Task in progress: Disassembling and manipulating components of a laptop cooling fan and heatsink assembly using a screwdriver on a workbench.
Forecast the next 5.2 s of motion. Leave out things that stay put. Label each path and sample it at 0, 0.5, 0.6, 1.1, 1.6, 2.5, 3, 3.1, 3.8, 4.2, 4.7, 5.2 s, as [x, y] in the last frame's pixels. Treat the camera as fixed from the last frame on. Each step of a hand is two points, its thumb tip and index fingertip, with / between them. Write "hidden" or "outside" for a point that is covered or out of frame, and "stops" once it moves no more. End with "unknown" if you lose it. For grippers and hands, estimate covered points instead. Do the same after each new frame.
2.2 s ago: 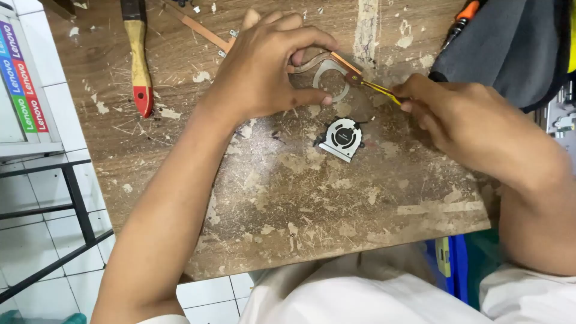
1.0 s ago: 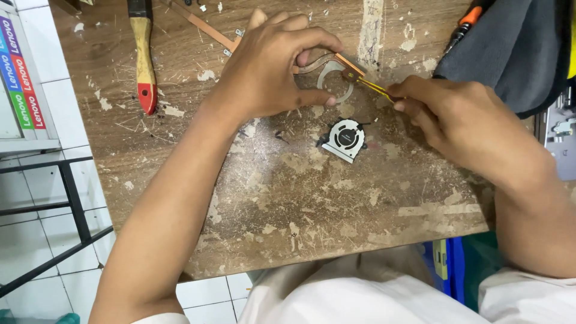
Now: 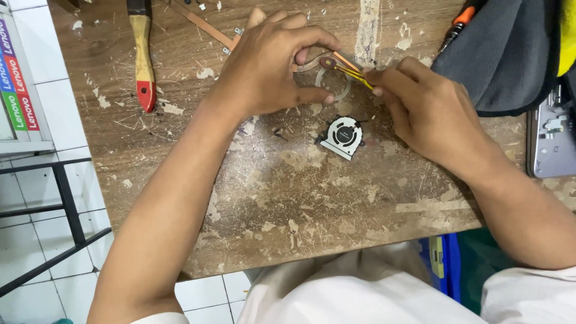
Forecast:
yellow toothbrush: [360, 78] [358, 89] [365, 75] [352, 100] [362, 100] [372, 101] [382, 86] [381, 85] [379, 82] [376, 81] [368, 77] [360, 73]
left hand: [334, 104]/[338, 53] [338, 102]/[339, 55] [341, 100]/[339, 51] [339, 60]/[339, 55] [322, 65]/[338, 54] [323, 66]/[341, 53] [323, 68]/[340, 52] [323, 67]/[339, 51] [323, 69]/[340, 52] [318, 65]/[339, 52] [316, 61]/[336, 50] [314, 63]/[336, 48]
right hand: [386, 89]/[371, 76] [381, 95]/[366, 83] [388, 85]/[376, 71] [371, 106]/[359, 95] [387, 105]/[373, 95] [394, 111]/[383, 102] [412, 96]/[398, 84] [406, 96]/[394, 85] [400, 95]/[390, 82] [396, 96]/[389, 82] [385, 93]/[381, 83] [382, 87]/[372, 75]

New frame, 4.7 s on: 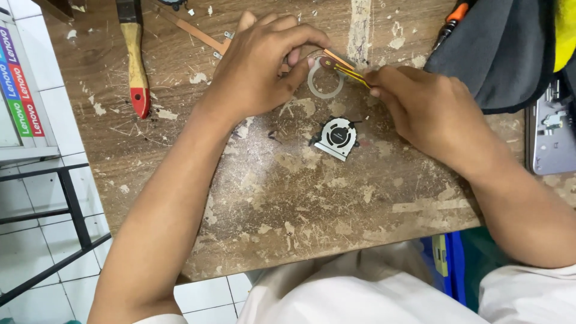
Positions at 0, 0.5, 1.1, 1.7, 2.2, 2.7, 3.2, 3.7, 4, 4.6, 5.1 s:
yellow toothbrush: [359, 77] [351, 74] [362, 80] [382, 87] [404, 81] [372, 74] [353, 73] [368, 85] [382, 90] [382, 81] [357, 86]
right hand: [377, 92]/[373, 82] [374, 87]/[364, 75] [383, 95]/[376, 84] [406, 98]/[402, 98] [432, 90]/[412, 78] [393, 85]/[382, 69] [373, 85]/[364, 73] [393, 97]/[385, 87] [408, 104]/[397, 92] [400, 89]/[394, 82] [371, 104]/[370, 100]

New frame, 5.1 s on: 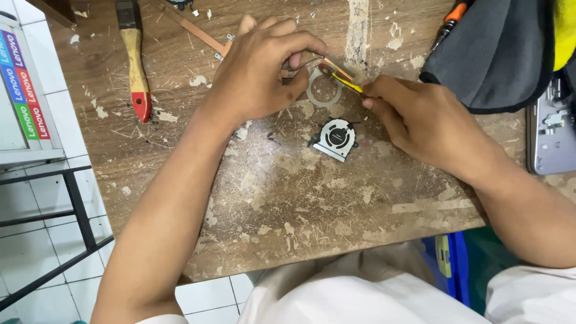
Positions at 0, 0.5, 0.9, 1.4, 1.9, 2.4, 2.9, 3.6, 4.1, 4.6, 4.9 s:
yellow toothbrush: [356, 87] [357, 82] [356, 87] [366, 80] [363, 87] [363, 95] [374, 93] [373, 91] [380, 91] [382, 93] [378, 98]
right hand: [370, 104]/[369, 101] [372, 94]/[369, 91] [369, 100]/[369, 100] [381, 93]/[387, 98] [378, 101]/[385, 105] [378, 105]/[384, 114] [391, 105]/[396, 103] [390, 96]/[389, 107] [398, 99]/[400, 94] [398, 102]/[409, 101] [391, 110]/[410, 116]

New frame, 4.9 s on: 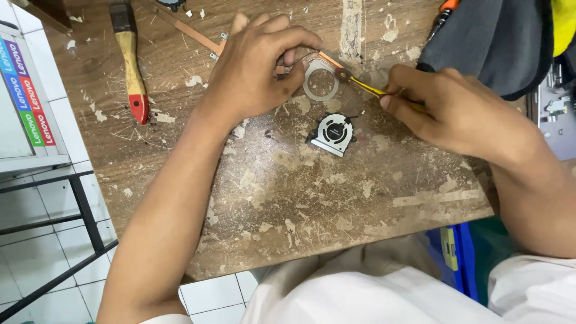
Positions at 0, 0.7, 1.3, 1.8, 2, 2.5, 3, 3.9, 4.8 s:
yellow toothbrush: [374, 91] [373, 88] [348, 76] [343, 100] [352, 108] [372, 85] [358, 103] [376, 82] [340, 94]
left hand: [303, 64]/[320, 50] [304, 66]/[318, 51] [297, 58]/[318, 49] [298, 60]/[320, 49] [301, 59]/[321, 46] [314, 73]/[319, 48] [317, 71]/[324, 48] [317, 72]/[322, 48] [300, 61]/[319, 48]
right hand: [388, 102]/[407, 108] [393, 98]/[399, 103] [364, 87]/[371, 93] [363, 108]/[352, 99] [374, 115]/[378, 121] [393, 91]/[399, 86] [378, 108]/[378, 111] [396, 89]/[404, 82] [353, 107]/[362, 97]

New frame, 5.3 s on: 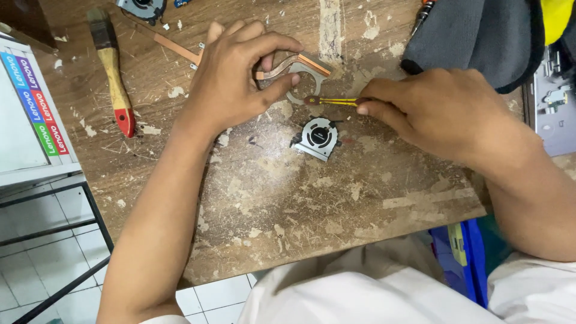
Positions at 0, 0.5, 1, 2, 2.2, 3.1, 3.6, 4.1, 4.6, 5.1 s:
yellow toothbrush: [347, 102] [351, 82] [319, 92] [326, 87] [321, 95] [327, 86] [336, 101] [341, 77] [326, 74] [338, 81]
left hand: [302, 83]/[299, 51] [308, 102]/[297, 54] [306, 112]/[295, 57] [292, 73]/[292, 54] [291, 73]/[293, 57] [280, 68]/[293, 51] [278, 67]/[292, 51] [273, 66]/[294, 51] [279, 67]/[296, 54] [282, 69]/[295, 55]
right hand: [367, 108]/[370, 99] [374, 88]/[382, 79] [335, 104]/[334, 90] [340, 98]/[350, 86] [338, 107]/[339, 94] [340, 100]/[350, 86] [354, 110]/[361, 101] [357, 88]/[376, 80] [337, 87]/[358, 83] [351, 94]/[370, 92]

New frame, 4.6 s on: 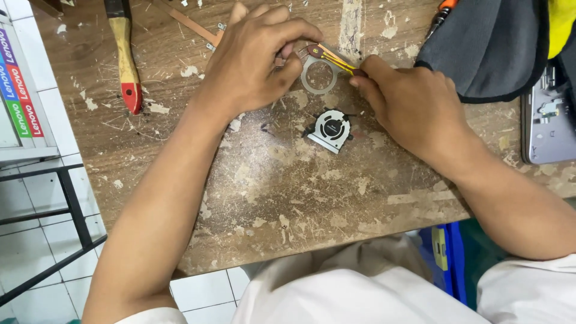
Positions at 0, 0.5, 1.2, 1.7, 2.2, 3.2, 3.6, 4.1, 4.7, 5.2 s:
yellow toothbrush: [346, 67] [357, 74] [355, 98] [338, 83] [342, 68] [352, 71] [354, 68] [358, 68] [363, 71] [373, 65]
left hand: [301, 54]/[321, 42] [305, 57]/[320, 42] [298, 52]/[317, 41] [292, 45]/[314, 35] [299, 59]/[310, 35] [305, 59]/[309, 41] [305, 60]/[311, 44] [304, 60]/[311, 41] [306, 57]/[314, 41] [306, 59]/[309, 45]
right hand: [356, 80]/[375, 78] [369, 87]/[387, 88] [373, 110]/[383, 108] [351, 95]/[363, 87] [353, 82]/[378, 82] [363, 82]/[378, 86] [363, 79]/[388, 82] [367, 78]/[388, 81] [369, 82]/[388, 81] [381, 75]/[401, 77]

